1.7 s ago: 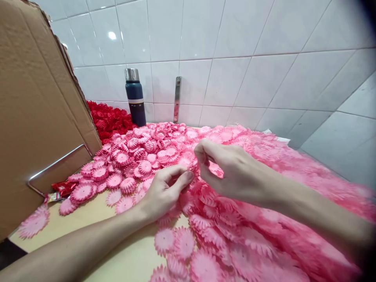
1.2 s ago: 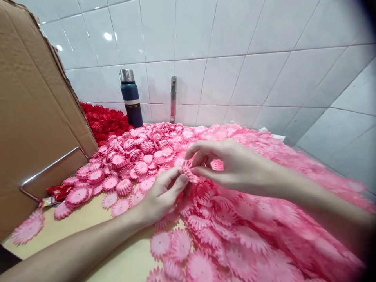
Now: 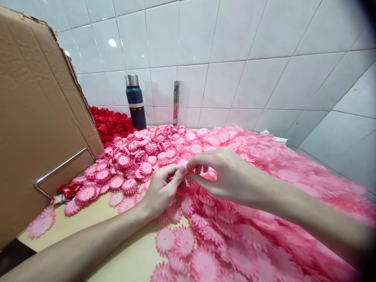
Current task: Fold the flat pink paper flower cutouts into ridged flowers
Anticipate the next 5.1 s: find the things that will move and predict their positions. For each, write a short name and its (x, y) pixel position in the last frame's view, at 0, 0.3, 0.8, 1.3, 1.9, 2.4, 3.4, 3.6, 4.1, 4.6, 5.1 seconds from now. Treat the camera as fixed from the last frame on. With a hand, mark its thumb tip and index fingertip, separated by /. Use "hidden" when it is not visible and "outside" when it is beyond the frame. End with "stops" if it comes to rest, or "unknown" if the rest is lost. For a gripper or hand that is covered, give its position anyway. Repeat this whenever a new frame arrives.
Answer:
left hand: (187, 168)/(183, 185) (197, 178)/(190, 180) (198, 179)/(189, 186) (194, 174)/(191, 175) (189, 171)/(184, 186) (189, 171)/(185, 186) (188, 169)/(185, 179) (191, 171)/(187, 184) (195, 175)/(191, 175) (189, 171)/(188, 184) (190, 169)/(189, 183)
right hand: (193, 174)/(190, 181) (200, 166)/(198, 175) (213, 144)/(211, 150) (196, 169)/(193, 172) (194, 179)/(192, 179) (194, 173)/(190, 180) (209, 145)/(208, 153) (211, 138)/(215, 133) (199, 167)/(193, 163) (192, 176)/(190, 177) (204, 169)/(201, 183)

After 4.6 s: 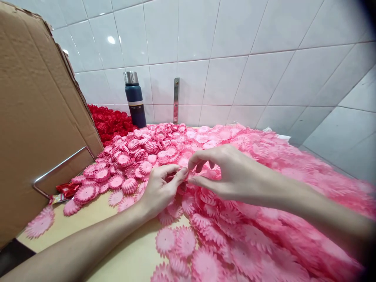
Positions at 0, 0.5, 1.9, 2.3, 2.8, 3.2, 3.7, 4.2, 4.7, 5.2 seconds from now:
pink paper flower stack: (184, 175) (187, 171) (184, 165) (189, 168) (189, 176) (190, 171) (196, 183) hidden hidden hidden
left hand: (189, 170)/(188, 184) (190, 168)/(190, 183) (187, 172)/(185, 184) (190, 173)/(187, 185) (189, 175)/(195, 182) (197, 177)/(197, 178) (199, 184)/(203, 189) (160, 154)/(165, 140) (159, 152)/(162, 143) (157, 140)/(158, 142)
right hand: (192, 175)/(190, 176) (205, 168)/(201, 182) (218, 135)/(215, 140) (198, 158)/(200, 167) (211, 144)/(214, 133) (190, 173)/(197, 161) (217, 124)/(228, 124) (180, 164)/(176, 161) (191, 137)/(190, 138) (176, 169)/(187, 171)

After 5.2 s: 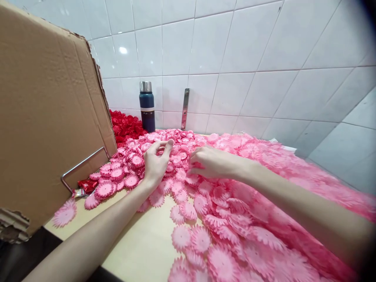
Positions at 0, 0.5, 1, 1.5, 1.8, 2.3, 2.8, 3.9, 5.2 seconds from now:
pink paper flower stack: hidden (186, 152) (204, 154) (215, 183) (221, 194) (213, 173) (204, 167) hidden hidden
left hand: (174, 144)/(173, 146) (164, 149)/(169, 140) (200, 167)/(195, 151) (208, 186)/(214, 183) (215, 194)/(226, 197) (213, 193)/(213, 172) (203, 175)/(204, 162) (189, 144)/(183, 132) (204, 123)/(204, 124)
right hand: (189, 171)/(200, 174) (189, 149)/(188, 150) (210, 151)/(203, 154) (225, 182)/(220, 182) (235, 198)/(227, 196) (220, 174)/(215, 174) (216, 165)/(212, 165) (215, 169)/(211, 167) (224, 150)/(220, 150)

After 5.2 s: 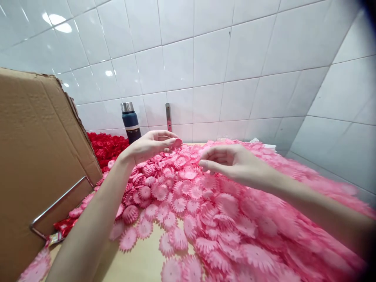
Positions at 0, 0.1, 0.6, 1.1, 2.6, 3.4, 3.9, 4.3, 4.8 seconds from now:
pink paper flower stack: (176, 144) (192, 146) (218, 161) (213, 165) (207, 165) (209, 166) stops
left hand: (178, 141)/(181, 141) (192, 148)/(196, 142) (225, 164)/(220, 163) (217, 163)/(211, 165) (212, 166)/(210, 172) (212, 164)/(211, 171) (216, 168)/(214, 169) (209, 165)/(208, 174) (216, 168)/(214, 174)
right hand: (201, 166)/(199, 166) (204, 159)/(202, 157) (238, 142)/(237, 146) (218, 167)/(219, 165) (213, 167)/(215, 165) (213, 169)/(210, 165) (215, 167)/(214, 168) (212, 169)/(210, 166) (218, 165)/(217, 167)

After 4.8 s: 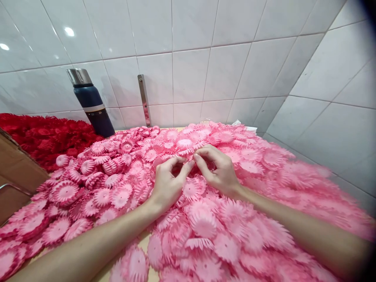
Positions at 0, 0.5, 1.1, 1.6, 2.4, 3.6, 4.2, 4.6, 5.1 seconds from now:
left hand: (195, 163)/(192, 169) (189, 160)/(186, 165) (187, 157)/(185, 171) (195, 162)/(192, 168) (189, 163)/(187, 162) (195, 163)/(188, 171) (195, 164)/(186, 175) (189, 163)/(187, 162) (186, 156)/(180, 174)
right hand: (198, 157)/(196, 160) (207, 151)/(209, 151) (192, 165)/(187, 162) (198, 158)/(197, 161) (197, 159)/(197, 159) (197, 160)/(195, 161) (208, 148)/(206, 150) (194, 161)/(193, 160) (191, 167)/(188, 162)

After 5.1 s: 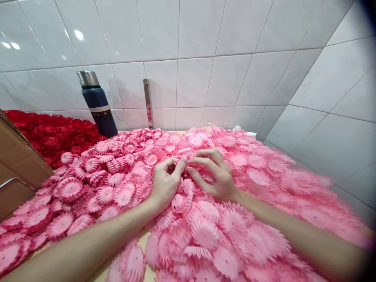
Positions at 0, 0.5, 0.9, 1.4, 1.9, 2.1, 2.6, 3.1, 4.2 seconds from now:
pink paper flower stack: (184, 162) (188, 164) (191, 164) (193, 166) (193, 167) (194, 167) (192, 164) (187, 169) (187, 163)
left hand: (188, 158)/(181, 175) (196, 164)/(185, 176) (198, 167)/(188, 175) (199, 169)/(188, 175) (199, 169)/(192, 174) (201, 168)/(192, 173) (196, 167)/(194, 172) (187, 166)/(182, 176) (192, 164)/(187, 170)
right hand: (192, 169)/(190, 163) (196, 165)/(194, 163) (199, 162)/(199, 163) (201, 161)/(201, 163) (202, 161)/(202, 163) (203, 160)/(203, 163) (199, 160)/(199, 162) (212, 152)/(209, 154) (199, 162)/(197, 160)

